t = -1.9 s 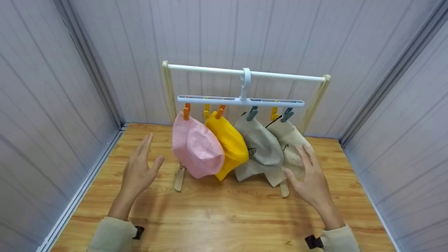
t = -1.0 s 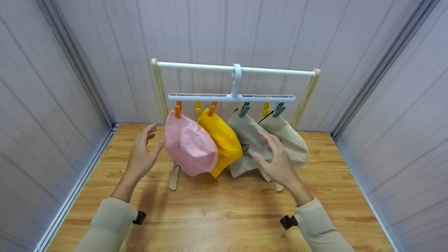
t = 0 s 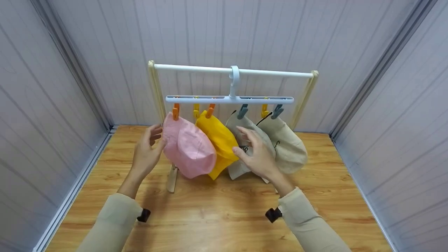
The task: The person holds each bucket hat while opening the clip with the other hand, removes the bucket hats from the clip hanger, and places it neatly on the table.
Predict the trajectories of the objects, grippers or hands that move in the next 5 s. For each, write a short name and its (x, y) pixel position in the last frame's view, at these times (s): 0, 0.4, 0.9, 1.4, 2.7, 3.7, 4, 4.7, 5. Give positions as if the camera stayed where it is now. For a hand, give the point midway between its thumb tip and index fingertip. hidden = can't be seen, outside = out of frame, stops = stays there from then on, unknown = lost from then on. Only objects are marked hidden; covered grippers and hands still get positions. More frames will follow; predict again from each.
right hand: (233, 137) (227, 135) (222, 134) (210, 131) (181, 122) (169, 111) stops

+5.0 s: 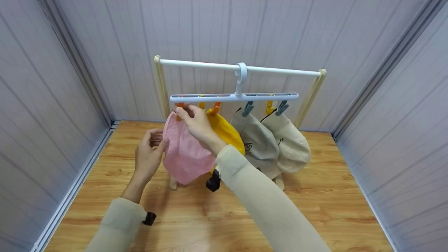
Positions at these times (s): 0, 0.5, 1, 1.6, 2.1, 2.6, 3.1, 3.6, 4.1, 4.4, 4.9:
left hand: (164, 134) (163, 135) (164, 136) (164, 136) (164, 136) (163, 136) (163, 137) (163, 139) (162, 140) stops

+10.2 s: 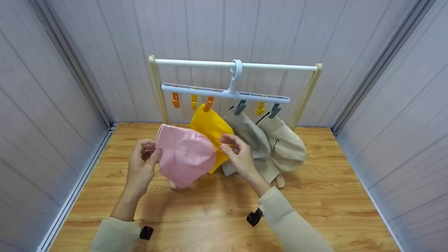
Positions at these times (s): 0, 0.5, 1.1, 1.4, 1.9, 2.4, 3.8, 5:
pink bucket hat: (185, 154) (186, 155) (188, 156) (188, 157) (188, 158) (183, 161) (171, 177) (154, 183)
left hand: (156, 146) (157, 147) (159, 148) (159, 148) (158, 149) (149, 153) (134, 176) (117, 189)
right hand: (220, 140) (222, 153) (214, 166) (212, 169) (211, 172) (211, 170) (202, 171) (183, 172)

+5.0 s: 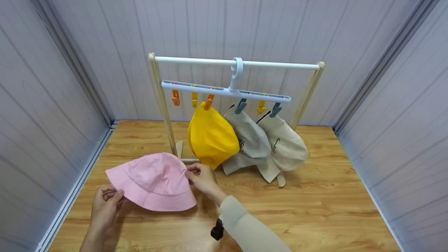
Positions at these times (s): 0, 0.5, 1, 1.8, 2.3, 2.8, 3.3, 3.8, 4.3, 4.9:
pink bucket hat: (154, 181) (148, 183) (146, 185) (139, 191) (138, 191) (134, 190) (133, 191) (134, 191) (143, 193) (143, 193)
left hand: (117, 187) (112, 190) (111, 193) (108, 198) (106, 201) (99, 204) (99, 206) (96, 206) (94, 190) (119, 164)
right hand: (183, 170) (178, 171) (176, 173) (172, 184) (168, 185) (165, 185) (165, 189) (173, 184) (186, 168) (198, 151)

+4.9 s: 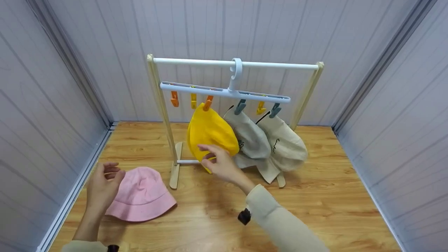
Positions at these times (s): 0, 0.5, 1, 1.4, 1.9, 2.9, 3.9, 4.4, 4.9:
left hand: (118, 166) (142, 148) (161, 135) (172, 131) (182, 126) (192, 115) (194, 118) stops
right hand: (198, 152) (210, 138) (220, 127) (224, 124) (226, 123) (226, 124) (220, 119) (212, 108) (208, 101)

